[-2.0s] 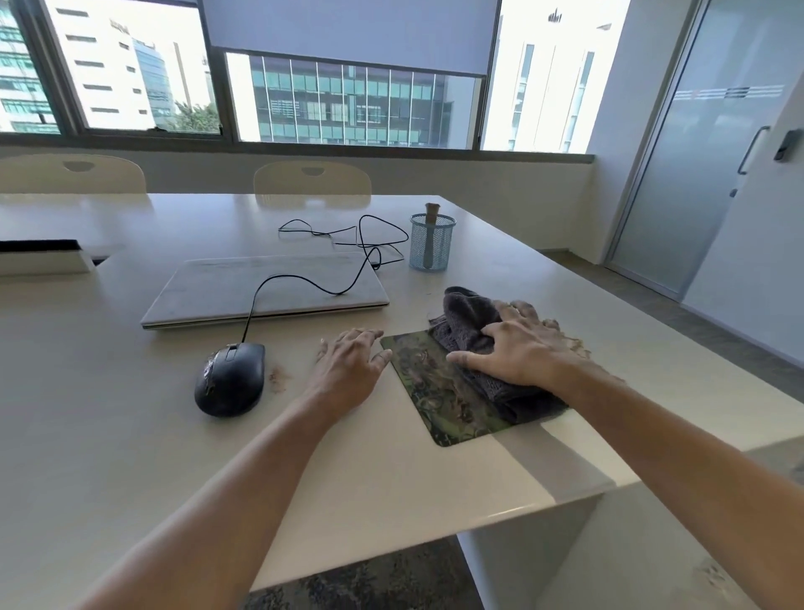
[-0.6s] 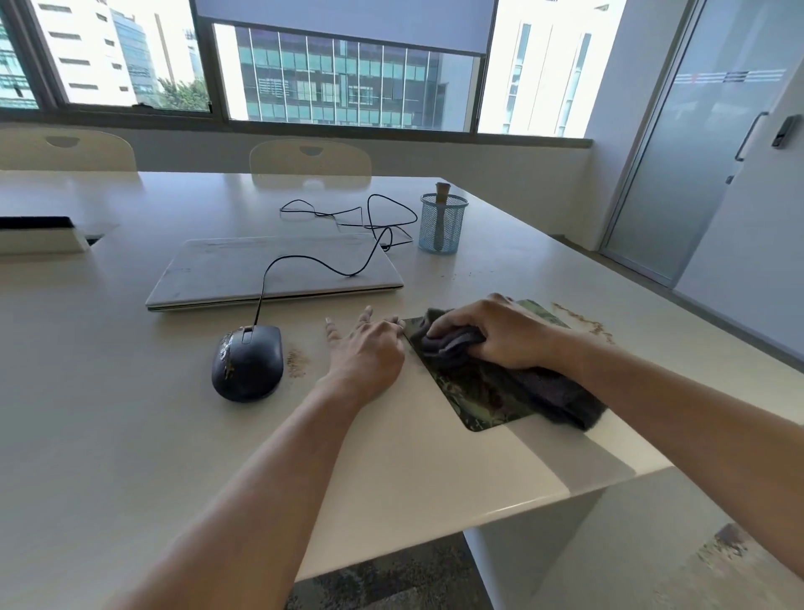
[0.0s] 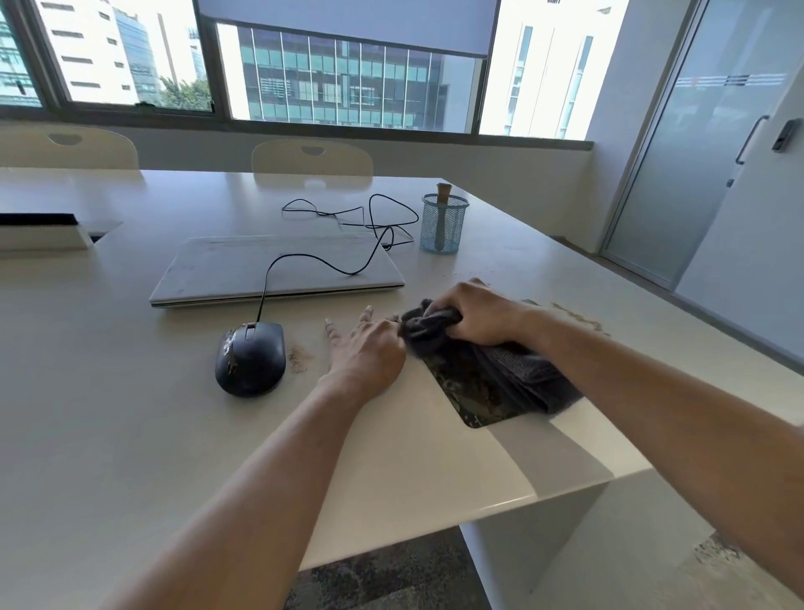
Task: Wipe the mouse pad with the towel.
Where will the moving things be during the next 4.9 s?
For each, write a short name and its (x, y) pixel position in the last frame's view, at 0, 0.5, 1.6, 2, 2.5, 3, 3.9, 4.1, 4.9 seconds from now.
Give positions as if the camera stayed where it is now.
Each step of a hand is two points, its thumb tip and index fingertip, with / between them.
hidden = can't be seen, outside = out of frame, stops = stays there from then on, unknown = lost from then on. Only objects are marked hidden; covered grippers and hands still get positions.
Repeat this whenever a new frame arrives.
dark grey towel: (496, 361) (548, 364) (499, 363) (542, 384) (530, 351) (545, 392) (617, 410) (518, 367) (516, 366)
left hand: (393, 333)/(406, 320) (403, 330)/(406, 320) (414, 329)/(412, 319) (415, 334)/(402, 313) (421, 334)/(408, 319) stops
right hand: (443, 330)/(418, 322) (487, 329)/(461, 331) (443, 330)/(417, 320) (480, 362)/(440, 359) (478, 308)/(455, 301) (492, 370)/(443, 361) (555, 396)/(513, 402) (491, 305)/(479, 298) (485, 317)/(472, 307)

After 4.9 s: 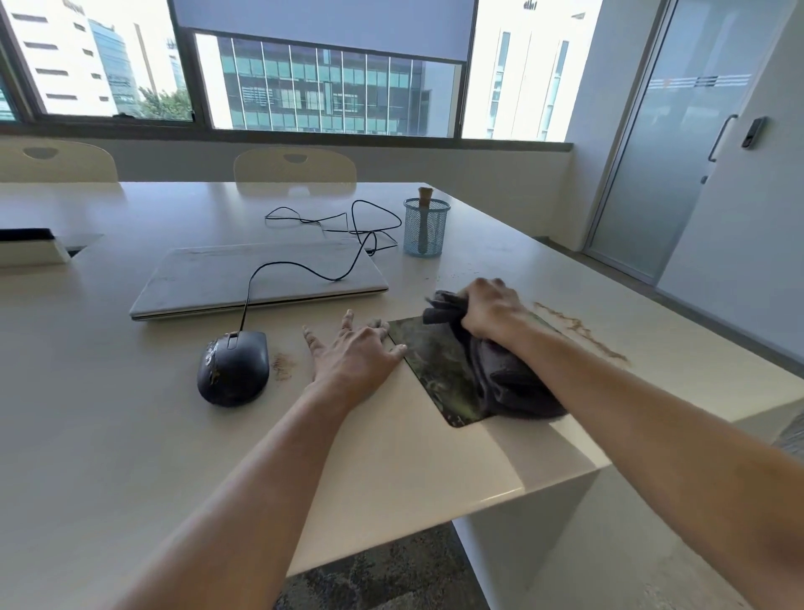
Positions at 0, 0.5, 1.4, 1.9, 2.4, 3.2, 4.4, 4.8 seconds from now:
dark grey towel: (500, 365) (523, 346) (508, 382) (563, 404) (531, 435) (622, 439) (472, 301) (484, 299)
left hand: (407, 339)/(389, 316) (406, 339)/(387, 315) (408, 338)/(390, 318) (409, 339)/(389, 318) (412, 343)/(389, 317) (412, 345)/(387, 317) (433, 331)/(423, 317) (440, 325)/(418, 309)
right hand: (467, 317)/(455, 308) (513, 301)/(504, 293) (471, 331)/(472, 317) (522, 347)/(524, 330) (480, 366)/(473, 358) (562, 370)/(551, 356) (457, 265)/(463, 235) (496, 264)/(494, 257)

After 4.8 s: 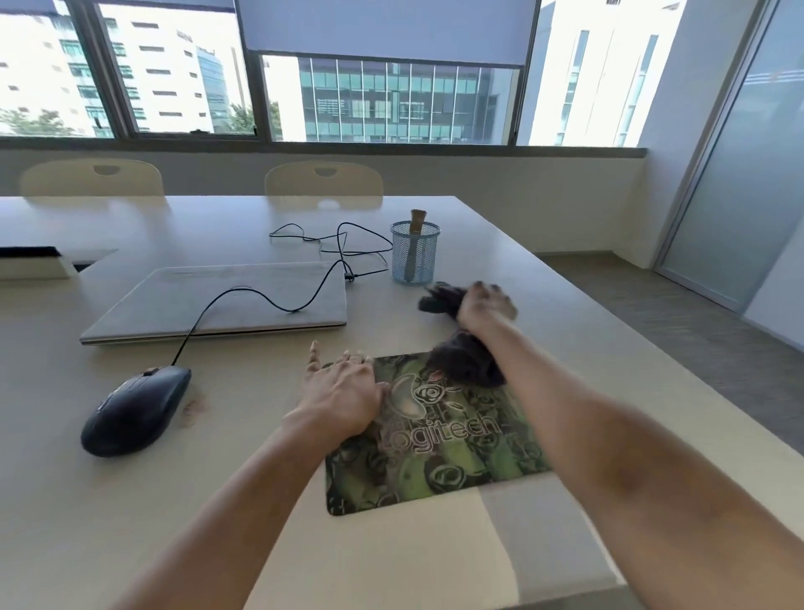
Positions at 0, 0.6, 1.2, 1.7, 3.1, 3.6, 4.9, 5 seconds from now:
dark grey towel: (460, 340) (427, 325) (550, 346) (688, 408) (553, 335) (657, 357) (798, 466) (749, 437)
left hand: (384, 374)/(371, 351) (381, 374)/(368, 346) (474, 377)/(447, 348) (472, 377)/(445, 350) (500, 365)/(477, 352) (509, 366)/(475, 355) (403, 345)/(389, 337) (350, 345)/(343, 345)
right hand: (474, 302)/(478, 293) (433, 292)/(432, 283) (533, 313)/(541, 294) (682, 363)/(675, 341) (567, 308)/(557, 300) (677, 313)/(683, 303) outside (754, 381)/(750, 361)

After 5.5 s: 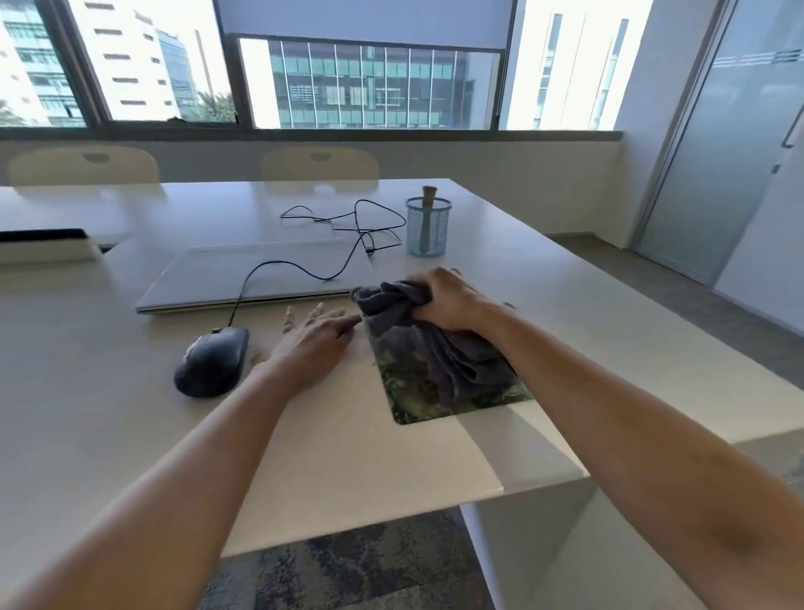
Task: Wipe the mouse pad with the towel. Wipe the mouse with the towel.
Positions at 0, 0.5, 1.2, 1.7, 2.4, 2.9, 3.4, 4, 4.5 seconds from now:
dark grey towel: (442, 346) (465, 391) (496, 432) (377, 343) (292, 354) (188, 392) (176, 393) (78, 349) (146, 352)
left hand: (354, 323)/(366, 311) (350, 321)/(371, 313) (336, 318)/(369, 308) (220, 318)/(198, 278) (207, 390)/(208, 297) (143, 284)/(153, 297) (189, 313)/(165, 310) (52, 302)/(34, 267) (148, 298)/(129, 256)
right hand: (408, 314)/(393, 293) (441, 360)/(399, 378) (465, 393)/(437, 428) (349, 317)/(333, 296) (251, 298)/(247, 264) (96, 340)/(160, 302) (226, 311)/(258, 318) (152, 287)/(159, 247) (212, 304)/(199, 318)

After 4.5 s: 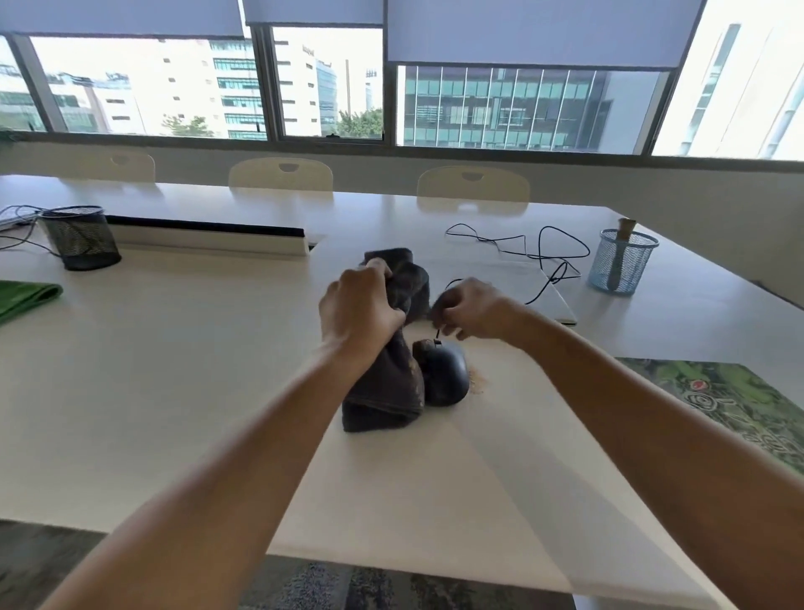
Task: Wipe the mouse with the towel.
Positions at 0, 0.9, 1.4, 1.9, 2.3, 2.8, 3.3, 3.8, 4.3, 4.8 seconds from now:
dark grey towel: (387, 352) (391, 386) (390, 396) (375, 414) (352, 460) (382, 396) (343, 463) (378, 399) (356, 442) (339, 496)
left hand: (398, 304)/(386, 265) (418, 347)/(431, 338) (446, 333)/(427, 319) (432, 346)/(441, 336) (427, 376)/(440, 349) (435, 331)/(435, 334) (411, 369)/(411, 369) (433, 332)/(430, 335) (427, 361)/(424, 350) (438, 411)/(435, 370)
right hand: (439, 317)/(428, 328) (439, 406)/(433, 366) (442, 405)/(438, 369) stops

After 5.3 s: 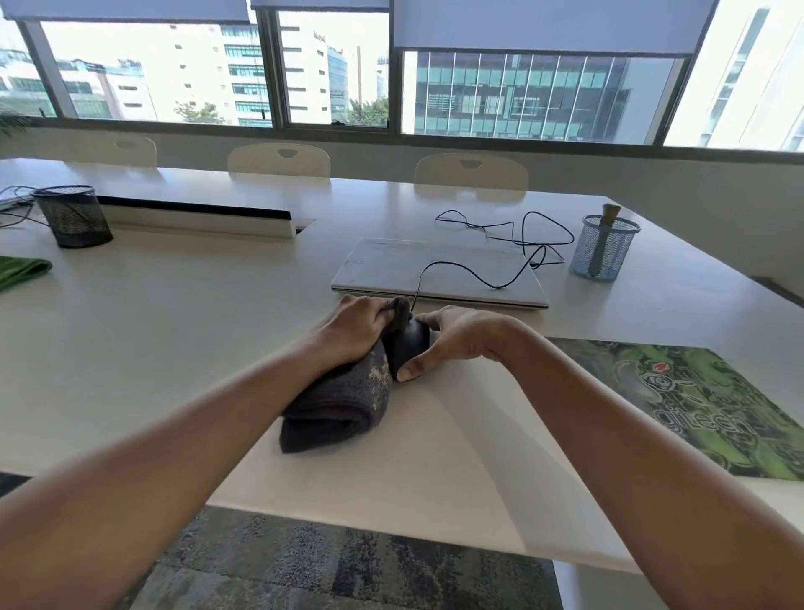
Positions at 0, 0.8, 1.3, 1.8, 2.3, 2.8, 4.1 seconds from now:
dark grey towel: (345, 384) (319, 387) (340, 371) (327, 393) (251, 458) (276, 382) (477, 347)
left hand: (393, 306)/(396, 308) (398, 330)/(416, 323) (413, 306)/(416, 315) (390, 317)/(389, 325) (368, 401)/(394, 383) (337, 292)/(352, 286) (406, 377)/(400, 291)
right hand: (397, 374)/(400, 340) (398, 375)/(396, 342) (399, 375)/(403, 344) (398, 377)/(408, 346) (395, 376)/(410, 338) (398, 322)/(410, 291) (415, 306)/(396, 304)

